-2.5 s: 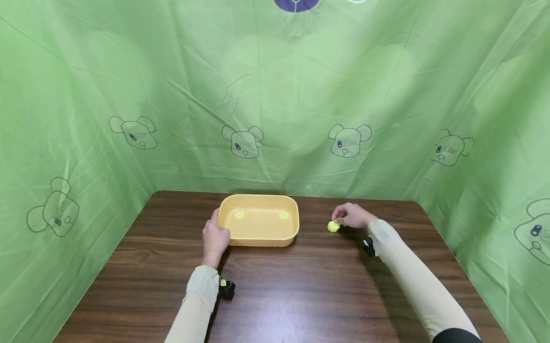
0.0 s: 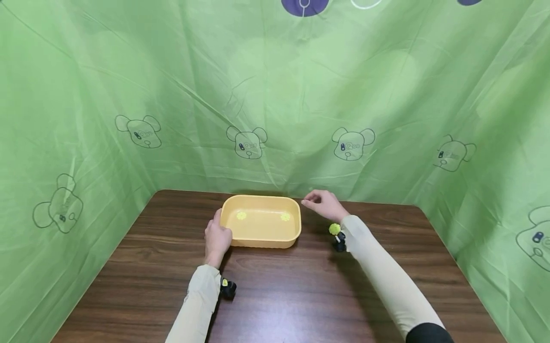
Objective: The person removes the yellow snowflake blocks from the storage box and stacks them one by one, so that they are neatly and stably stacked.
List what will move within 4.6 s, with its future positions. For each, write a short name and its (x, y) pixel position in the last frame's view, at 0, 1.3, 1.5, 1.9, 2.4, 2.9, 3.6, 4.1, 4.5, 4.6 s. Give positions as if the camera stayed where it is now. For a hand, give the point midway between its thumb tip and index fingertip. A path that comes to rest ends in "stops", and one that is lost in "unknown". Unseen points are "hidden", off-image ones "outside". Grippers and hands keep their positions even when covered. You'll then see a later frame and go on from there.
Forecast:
yellow snowflake block: (242, 215) (242, 215) (243, 220) (244, 221) (245, 221) (257, 213) (324, 206) (336, 223) stops
right hand: (302, 203) (238, 219) (240, 223) (243, 224) (243, 225) (255, 214) (324, 202) (337, 219) stops

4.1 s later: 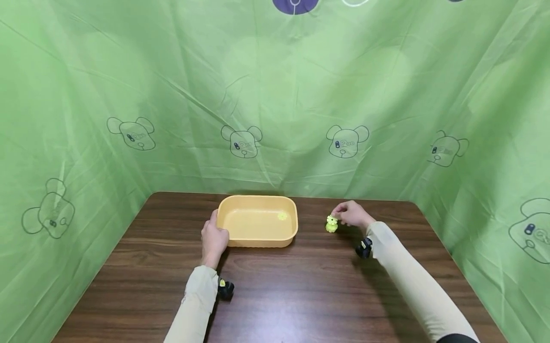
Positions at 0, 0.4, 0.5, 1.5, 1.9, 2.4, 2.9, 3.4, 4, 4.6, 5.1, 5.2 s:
right hand: (332, 216) (334, 220) (334, 220) (335, 224) (334, 223) (334, 224) (335, 222) (328, 205) (274, 203) (276, 219) stops

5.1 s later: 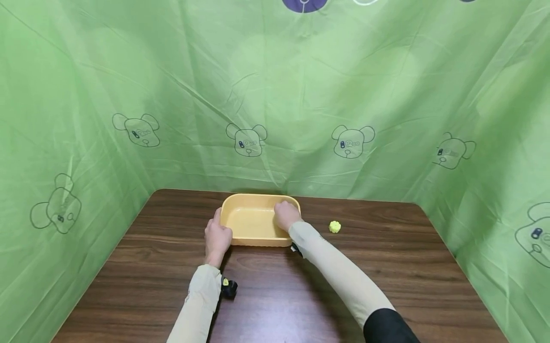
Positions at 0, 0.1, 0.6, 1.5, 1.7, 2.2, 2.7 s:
yellow snowflake block: hidden hidden hidden (308, 204) (325, 206) (335, 222) (335, 223)
right hand: (280, 216) (279, 216) (279, 218) (307, 202) (326, 205) (337, 219) (337, 221)

